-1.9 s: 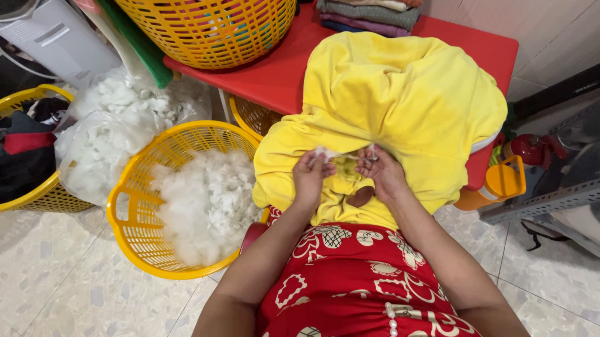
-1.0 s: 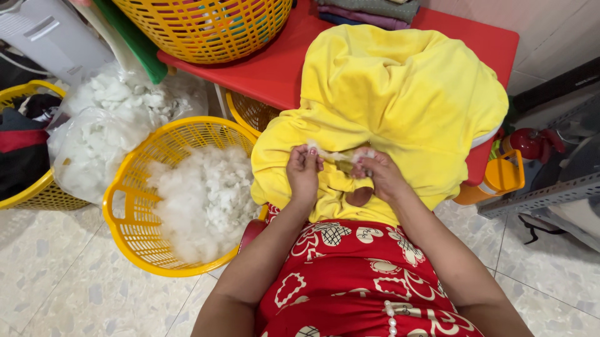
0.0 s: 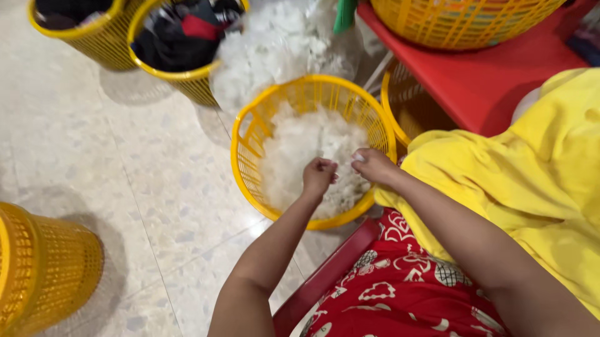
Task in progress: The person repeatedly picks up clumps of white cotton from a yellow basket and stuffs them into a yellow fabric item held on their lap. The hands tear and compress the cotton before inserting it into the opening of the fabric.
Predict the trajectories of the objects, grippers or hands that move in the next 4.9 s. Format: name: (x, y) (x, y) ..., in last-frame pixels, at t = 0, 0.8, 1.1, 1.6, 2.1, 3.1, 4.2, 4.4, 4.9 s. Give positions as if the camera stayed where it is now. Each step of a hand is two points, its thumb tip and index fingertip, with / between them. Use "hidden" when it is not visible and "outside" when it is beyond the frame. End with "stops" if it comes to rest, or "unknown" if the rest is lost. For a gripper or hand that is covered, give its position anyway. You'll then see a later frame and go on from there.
yellow plush fabric cover: (539, 183) (539, 183) (539, 183) (567, 196) (573, 199) (573, 196) (594, 192) (597, 194) outside
left hand: (336, 164)/(332, 165) (347, 187)/(336, 172) (356, 171)/(356, 164) (501, 234)/(521, 212) (594, 183)/outside (489, 206)/(518, 176) (486, 208)/(506, 208) (493, 211)/(511, 201) (498, 217)/(511, 202)
right hand: (353, 164)/(355, 166) (361, 155)/(357, 146) (429, 179)/(423, 180) (521, 231)/(534, 204) outside (509, 245)/(541, 210) (530, 222)/(533, 210) (524, 235)/(529, 220) (544, 231)/(555, 217)

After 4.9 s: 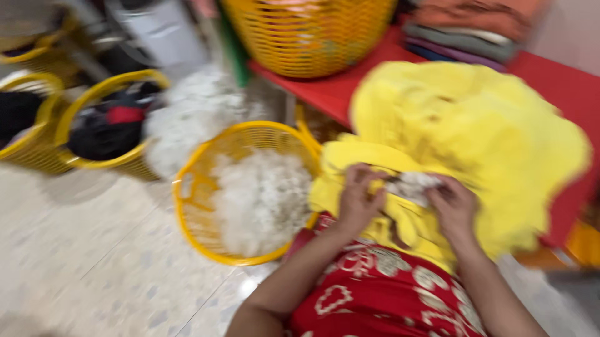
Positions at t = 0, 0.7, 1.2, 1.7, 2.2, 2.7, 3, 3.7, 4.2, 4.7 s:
white cotton clump: (415, 185) (411, 183) (413, 193) (449, 186) (424, 188) (417, 187) (441, 191) (448, 184) (417, 185) (446, 182)
left hand: (383, 191)/(384, 176) (400, 199)/(395, 173) (392, 196)/(389, 191) (355, 175)/(352, 169) (409, 199)/(409, 192) (377, 184)/(378, 182) (293, 159)/(294, 157) (335, 168)/(334, 149) (414, 194)/(412, 178) (370, 175)/(370, 165)
right hand: (428, 190)/(429, 176) (406, 197)/(421, 161) (410, 198)/(410, 184) (442, 187)/(440, 175) (420, 193)/(419, 169) (430, 185)/(426, 173) (432, 188)/(428, 177) (437, 182)/(435, 168) (429, 195)/(423, 168) (438, 191)/(451, 159)

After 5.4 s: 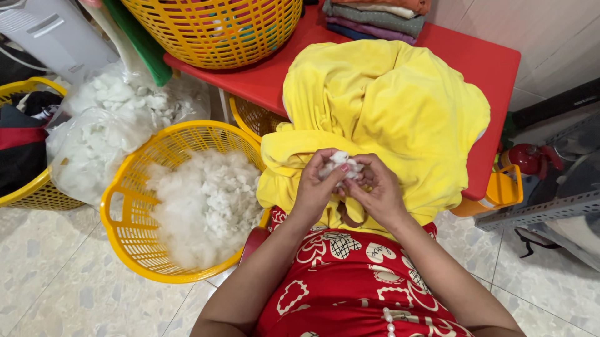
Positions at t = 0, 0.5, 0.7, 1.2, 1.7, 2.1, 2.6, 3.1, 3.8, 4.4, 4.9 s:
white cotton clump: (341, 165) (346, 173) (334, 168) (349, 175) (307, 168) (343, 164) (224, 155) hidden hidden hidden hidden
left hand: (344, 169)/(340, 156) (334, 167)/(331, 166) (315, 161)/(310, 159) (342, 174)/(336, 170) (311, 162)/(307, 154) (351, 166)/(352, 156) (229, 152)/(223, 150) (253, 170)/(238, 157) (350, 210)/(346, 199) (350, 209)/(343, 207) (361, 185)/(352, 158)
right hand: (348, 182)/(353, 163) (361, 177)/(365, 171) (368, 172)/(374, 169) (356, 182)/(354, 160) (379, 165)/(381, 159) (350, 190)/(353, 141) (374, 167)/(371, 144) (357, 182)/(358, 158) (357, 182)/(354, 170) (348, 182)/(348, 171) (376, 160)/(369, 161)

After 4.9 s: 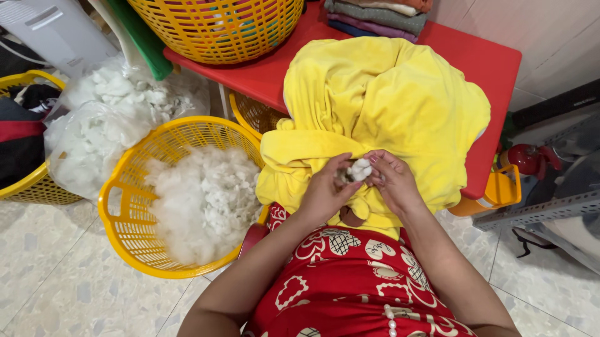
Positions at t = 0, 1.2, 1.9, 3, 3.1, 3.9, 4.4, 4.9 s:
white cotton clump: (359, 169) (341, 168) (266, 176) hidden hidden hidden hidden hidden
left hand: (359, 185)/(349, 158) (348, 168)/(348, 158) (256, 159)/(263, 158) (199, 191)/(211, 198) (205, 187)/(209, 189) (349, 195)/(350, 184) (345, 202)/(342, 198) (344, 205)/(344, 193)
right hand: (373, 160)/(366, 161) (359, 167)/(353, 152) (252, 182)/(236, 155) (227, 176)/(239, 166) (227, 173)/(227, 167) (367, 187)/(366, 181) (360, 186)/(356, 160) (377, 167)/(372, 160)

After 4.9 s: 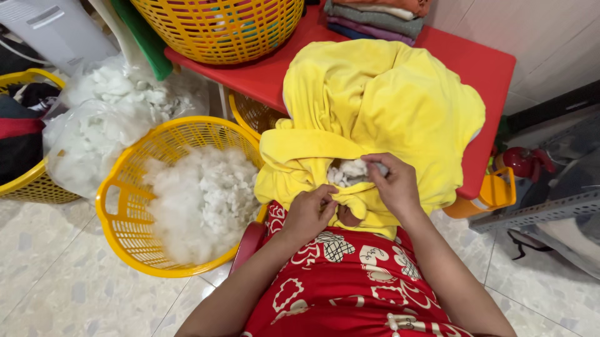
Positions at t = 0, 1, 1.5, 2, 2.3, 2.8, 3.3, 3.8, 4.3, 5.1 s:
white cotton clump: (358, 168) (349, 167) (362, 165) (361, 166) (361, 177) (397, 157) (355, 168) (355, 173) (385, 162) (375, 164)
left hand: (337, 203)/(337, 191) (354, 185)/(342, 159) (344, 186)/(344, 182) (343, 181)/(339, 177) (344, 184)/(342, 180) (322, 160)/(321, 159) (349, 171)/(345, 163) (343, 174)/(342, 168) (247, 152)/(250, 153) (254, 195)/(229, 182)
right hand: (370, 166)/(366, 160) (356, 178)/(358, 147) (365, 176)/(369, 139) (357, 182)/(362, 148) (350, 185)/(348, 170) (385, 158)/(387, 152) (354, 182)/(358, 153) (350, 181)/(352, 166) (376, 165)/(377, 156) (367, 168)/(372, 163)

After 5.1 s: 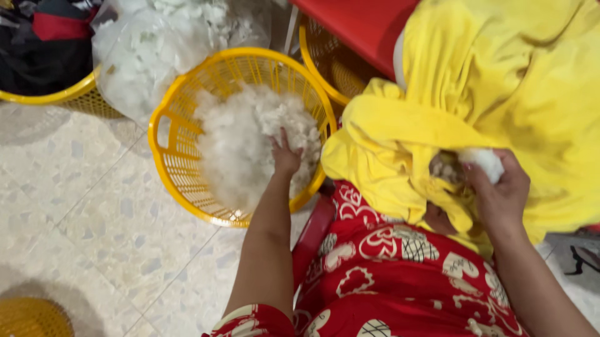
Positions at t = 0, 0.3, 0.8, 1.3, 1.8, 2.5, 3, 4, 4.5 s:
white cotton clump: (482, 163) (486, 174) (461, 174) (459, 153) (466, 174) (509, 184) (458, 165) (468, 164) (453, 172)
left hand: (303, 147)/(279, 127) (292, 133)/(294, 113) (262, 138)/(259, 125) (360, 112)/(363, 99) (454, 173)/(452, 163) (388, 106)/(392, 107) (455, 173)/(453, 158) (450, 172)/(456, 153) (451, 176)/(450, 166)
right hand: (469, 165)/(478, 160) (473, 173)/(483, 165) (447, 177)/(456, 161) (447, 162)/(459, 140) (453, 183)/(467, 160) (482, 175)/(494, 176) (463, 180)/(473, 155) (485, 178)/(486, 147) (455, 186)/(468, 158)

